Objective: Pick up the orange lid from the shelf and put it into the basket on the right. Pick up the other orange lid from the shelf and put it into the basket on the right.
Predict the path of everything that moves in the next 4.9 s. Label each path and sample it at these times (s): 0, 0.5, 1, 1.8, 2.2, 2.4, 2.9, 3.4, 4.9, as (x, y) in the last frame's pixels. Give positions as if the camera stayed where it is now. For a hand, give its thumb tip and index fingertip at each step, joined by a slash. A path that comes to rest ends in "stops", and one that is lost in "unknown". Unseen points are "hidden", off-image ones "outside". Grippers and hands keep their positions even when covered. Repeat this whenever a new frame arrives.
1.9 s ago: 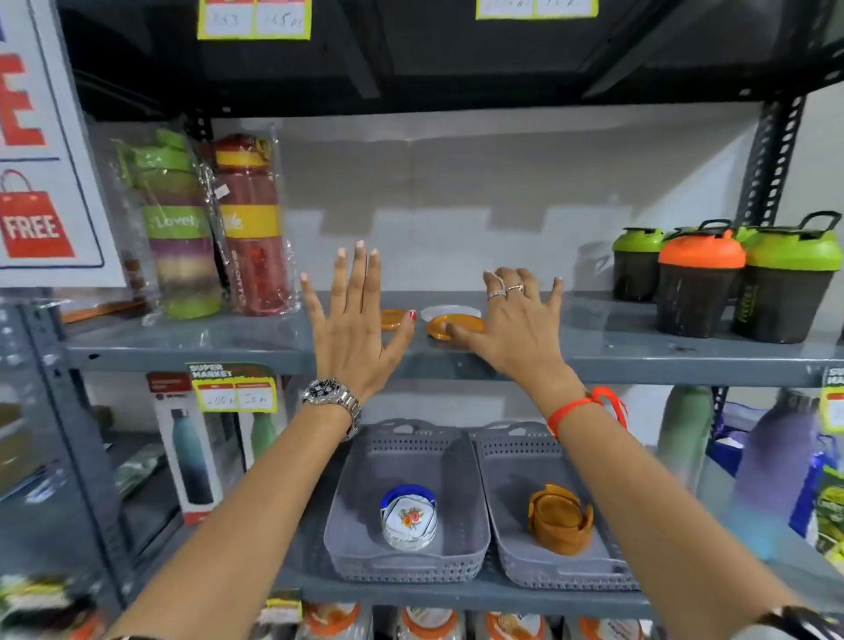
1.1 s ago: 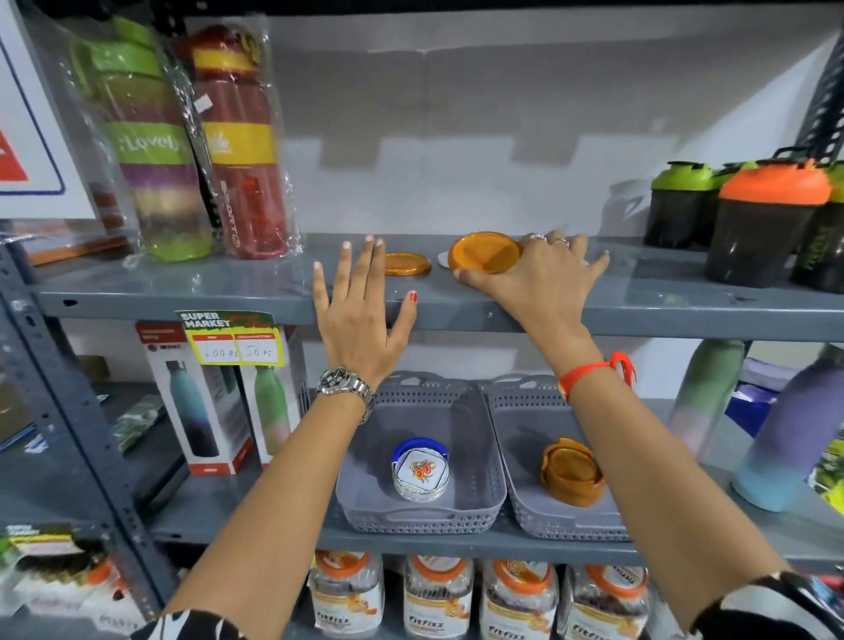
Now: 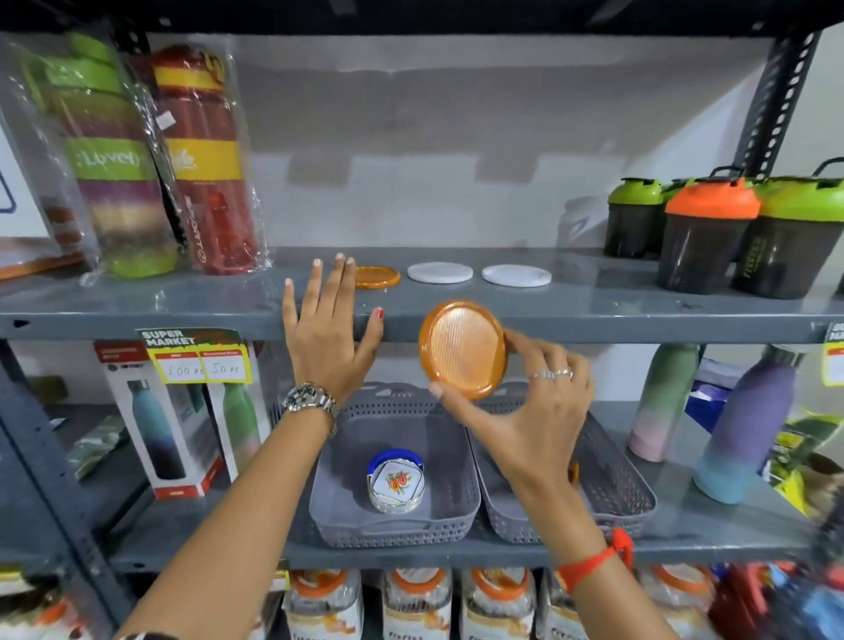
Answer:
orange round lid: (463, 350) (544, 449) (539, 464) (525, 460) (525, 460) (525, 460) (525, 460) hidden hidden
orange round lid: (376, 277) (376, 277) (376, 277) (376, 277) (376, 277) (372, 275) (406, 234) (451, 164) (537, 463)
right hand: (438, 382)/(500, 338) (522, 452)/(573, 456) (535, 469)/(561, 479) (448, 284)/(479, 251) (359, 282)/(399, 261) (350, 282)/(389, 268) (383, 255)/(439, 217) (402, 206)/(516, 145) (523, 468)/(561, 476)

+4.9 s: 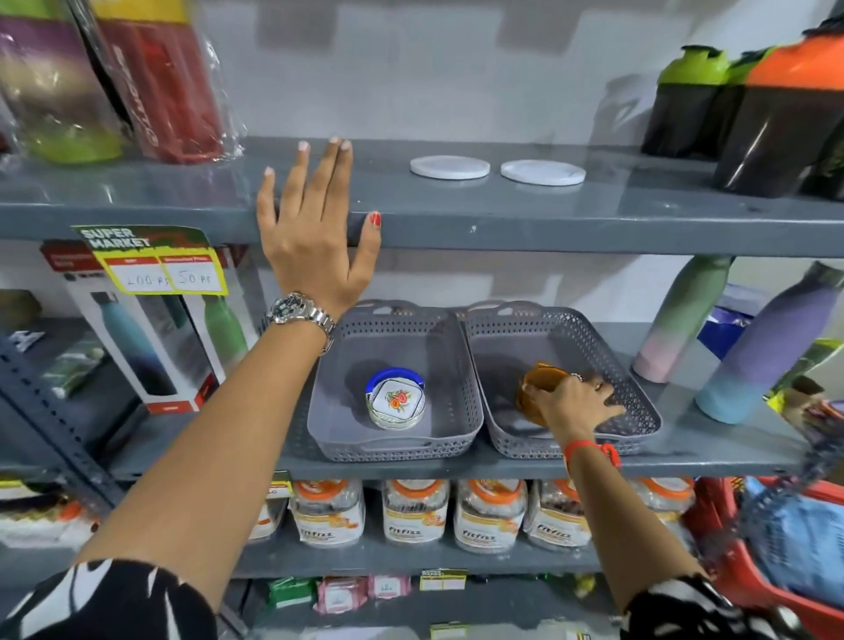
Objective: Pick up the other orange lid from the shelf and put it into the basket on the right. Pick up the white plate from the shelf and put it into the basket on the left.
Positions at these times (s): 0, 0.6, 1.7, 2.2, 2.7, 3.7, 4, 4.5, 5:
white floral plate: (450, 168) (450, 168) (441, 160) (444, 124) (454, 9) (533, 21) (470, 251) (409, 387) (400, 404)
right hand: (528, 388)/(566, 396) (537, 377)/(562, 383) (426, 169)/(476, 164) (414, 143)/(486, 120) (389, 100)/outside (605, 63)/(487, 53) (517, 256)/(443, 254) (437, 383)/(427, 391) (428, 407)/(418, 405)

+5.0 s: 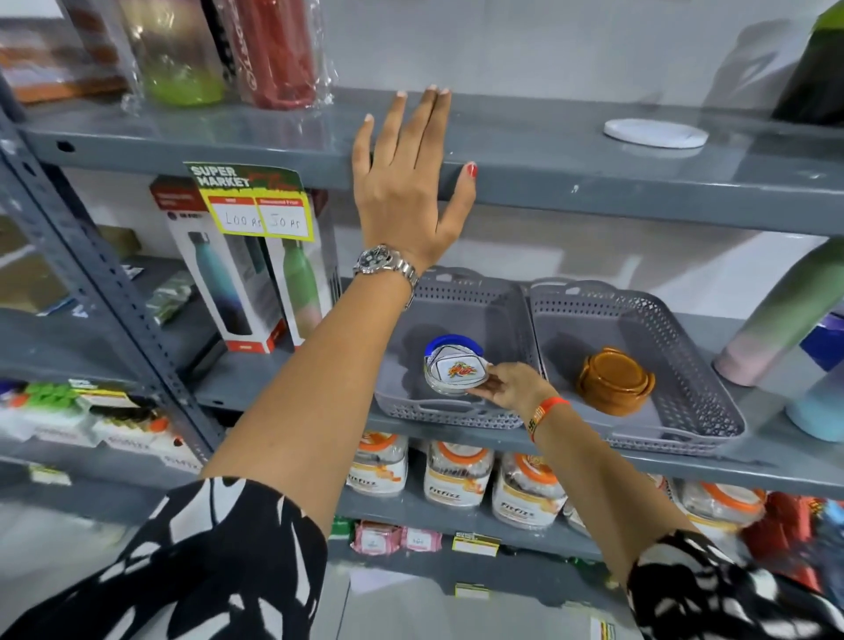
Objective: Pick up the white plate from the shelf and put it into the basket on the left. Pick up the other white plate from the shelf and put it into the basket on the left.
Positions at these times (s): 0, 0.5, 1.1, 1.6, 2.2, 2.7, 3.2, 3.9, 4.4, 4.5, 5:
white floral plate: (655, 132) (655, 132) (655, 132) (655, 132) (646, 119) outside outside outside (508, 324) (488, 337) (461, 367)
right hand: (487, 377)/(478, 374) (478, 370)/(478, 363) (514, 336)/(516, 308) (652, 128)/(706, 107) (625, 115)/(697, 114) (617, 43)/outside (606, 26)/outside outside (548, 324)/(499, 320) (523, 343)/(493, 338) (487, 377)/(471, 375)

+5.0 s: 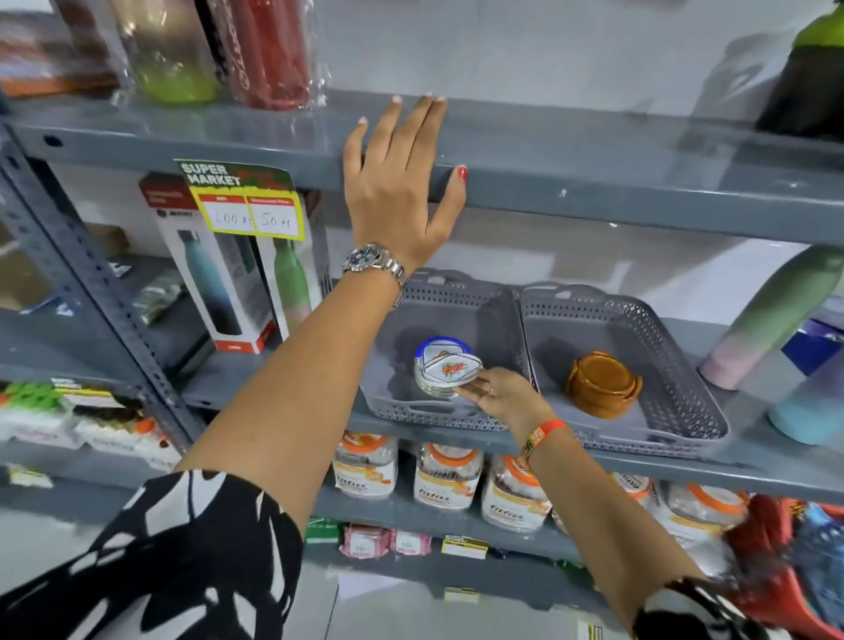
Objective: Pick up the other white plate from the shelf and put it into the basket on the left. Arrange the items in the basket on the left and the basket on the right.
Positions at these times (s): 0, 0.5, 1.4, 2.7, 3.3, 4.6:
left hand: (454, 159)/(432, 100) (453, 158)/(430, 98) (452, 159)/(429, 99) (441, 176)/(412, 108) (393, 317)/(426, 360) (586, 328)/(571, 363)
right hand: (477, 379)/(461, 377) (473, 384)/(468, 376) (441, 401)/(470, 338) (438, 339)/(470, 329) (472, 325)/(471, 348) (640, 355)/(632, 376)

